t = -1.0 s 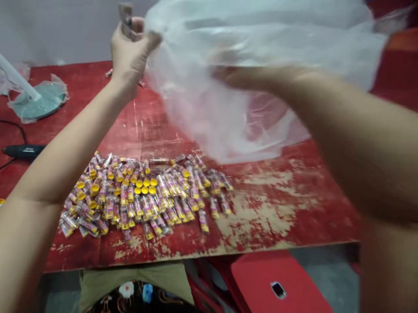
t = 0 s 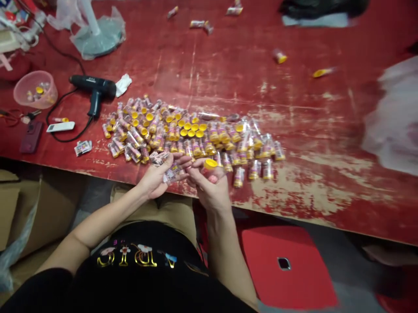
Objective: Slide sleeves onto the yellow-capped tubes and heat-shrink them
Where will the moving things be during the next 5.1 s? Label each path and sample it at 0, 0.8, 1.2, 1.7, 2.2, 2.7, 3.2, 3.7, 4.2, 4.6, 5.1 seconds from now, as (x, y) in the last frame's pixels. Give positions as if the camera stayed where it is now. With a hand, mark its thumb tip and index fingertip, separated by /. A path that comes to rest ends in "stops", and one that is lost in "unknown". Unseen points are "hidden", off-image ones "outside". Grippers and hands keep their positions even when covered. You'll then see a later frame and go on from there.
bunch of printed shrink sleeves: (161, 160) (154, 170) (154, 172) (157, 174) (157, 173) (166, 178) (169, 182) (168, 178) (159, 168) (156, 168) (155, 167)
clear yellow-capped tube: (213, 167) (188, 173) (212, 182) (197, 184) (190, 181) (190, 180) (190, 178) (188, 173) (192, 146) stops
clear yellow-capped tube: (213, 179) (192, 179) (222, 194) (219, 209) (214, 217) (215, 210) (218, 209) (217, 202) (206, 176) (197, 178) (198, 179)
left hand: (177, 152)/(181, 154) (172, 163)/(167, 165) (171, 160)/(166, 167) (175, 163)/(173, 169) (179, 166)/(172, 170) (193, 179)/(182, 179) (195, 190)/(183, 168) (191, 180)/(185, 171) (173, 160)/(172, 155) (172, 161)/(171, 162) (174, 158)/(169, 159)
right hand: (187, 167)/(193, 164) (171, 170)/(174, 169) (214, 180)/(209, 168) (199, 188)/(208, 179) (191, 196)/(201, 187) (194, 192)/(200, 181) (194, 187)/(198, 183) (198, 179)/(199, 175) (187, 165)/(191, 164) (180, 170)/(181, 173) (198, 174)/(190, 170)

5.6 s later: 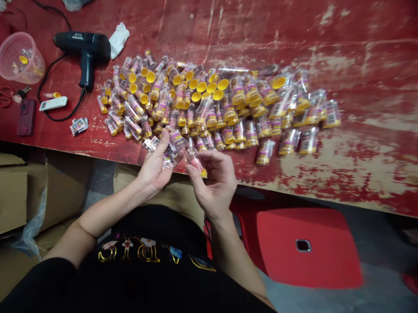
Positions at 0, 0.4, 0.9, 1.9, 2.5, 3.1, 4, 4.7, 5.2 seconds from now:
bunch of printed shrink sleeves: (153, 146) (154, 151) (150, 141) (154, 143) (159, 144) (159, 143) (165, 159) (161, 155) (157, 148)
clear yellow-capped tube: (197, 163) (196, 164) (209, 152) (210, 165) (208, 165) (199, 167) (192, 159) (183, 150) (177, 144)
left hand: (172, 128)/(172, 128) (177, 134)/(171, 138) (170, 127)/(168, 129) (179, 131)/(174, 137) (184, 135)/(177, 142) (186, 142)/(181, 142) (193, 164)/(188, 159) (186, 157)/(182, 156) (173, 144)/(170, 130)
right hand: (188, 168)/(199, 153) (192, 164)/(197, 149) (206, 159)/(211, 147) (211, 172)/(225, 159) (208, 173)/(224, 160) (198, 176)/(214, 169) (198, 169)/(207, 158) (195, 165)/(198, 154) (189, 151)/(186, 141)

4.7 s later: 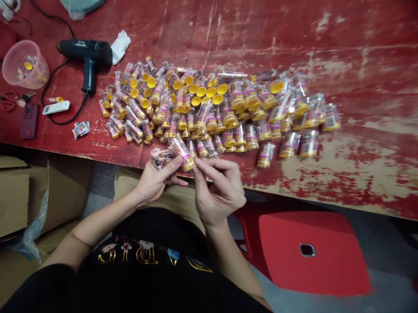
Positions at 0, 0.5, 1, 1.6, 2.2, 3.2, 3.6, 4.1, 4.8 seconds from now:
bunch of printed shrink sleeves: (162, 158) (159, 151) (77, 134) (95, 132) hidden (33, 131) (23, 132) stops
small stack of printed shrink sleeves: (81, 130) (81, 130) (81, 130) (91, 136) hidden (22, 134) hidden hidden hidden
clear yellow-capped tube: (184, 154) (178, 148) (196, 132) (179, 155) hidden hidden hidden hidden hidden
black heat gun: (88, 52) (88, 52) (88, 52) (88, 52) (88, 52) outside (103, 51) (118, 41) (78, 67)
white remote control: (56, 108) (56, 108) (56, 108) (56, 108) (56, 108) (56, 108) (56, 108) (70, 111) (72, 110)
left hand: (187, 160)/(183, 159) (174, 147)/(171, 134) (72, 125)/(77, 129) (97, 143)/(91, 130) unknown
right hand: (195, 169)/(198, 158) (190, 155)/(187, 145) (187, 126)/(188, 114) (171, 150)/(166, 141) (91, 103)/(89, 97) (46, 74)/(60, 53) (59, 133)/(74, 117) (92, 102)/(101, 99) (66, 108)/(89, 121)

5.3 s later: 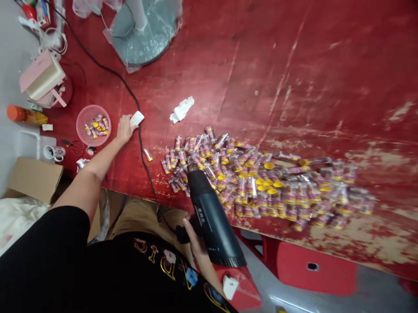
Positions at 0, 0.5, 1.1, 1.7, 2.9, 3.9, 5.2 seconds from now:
black heat gun: (212, 220) (232, 233) (222, 197) (245, 183) (260, 183) (243, 166) (213, 189)
crumpled white tissue: (182, 110) (181, 107) (162, 77) stops
left hand: (140, 127)/(136, 120) (164, 127)/(169, 119) (160, 118)/(161, 104) (164, 117)/(162, 102) (166, 119)/(163, 104) (166, 120)/(163, 107) (167, 121)/(164, 108)
right hand: (185, 219)/(187, 216) (190, 221)/(193, 218) (192, 188)/(198, 189) (212, 175)/(213, 178) (223, 177)/(224, 182) (208, 167)/(210, 172) (185, 194)/(188, 199)

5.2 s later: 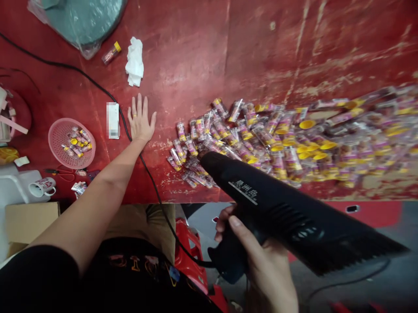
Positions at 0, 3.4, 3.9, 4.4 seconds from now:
black heat gun: (281, 213) (219, 78) (272, 68) hidden
right hand: (225, 218)/(225, 215) (190, 108)/(202, 111) (224, 100)/(235, 100) unknown

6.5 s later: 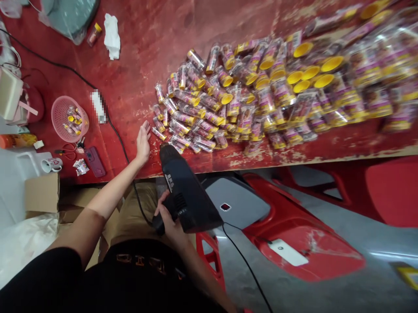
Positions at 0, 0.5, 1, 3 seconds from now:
black heat gun: hidden hidden (191, 201) (171, 162)
left hand: (140, 125)/(149, 119) (135, 125)/(146, 120) (140, 125)/(150, 121) (133, 106)/(144, 101)

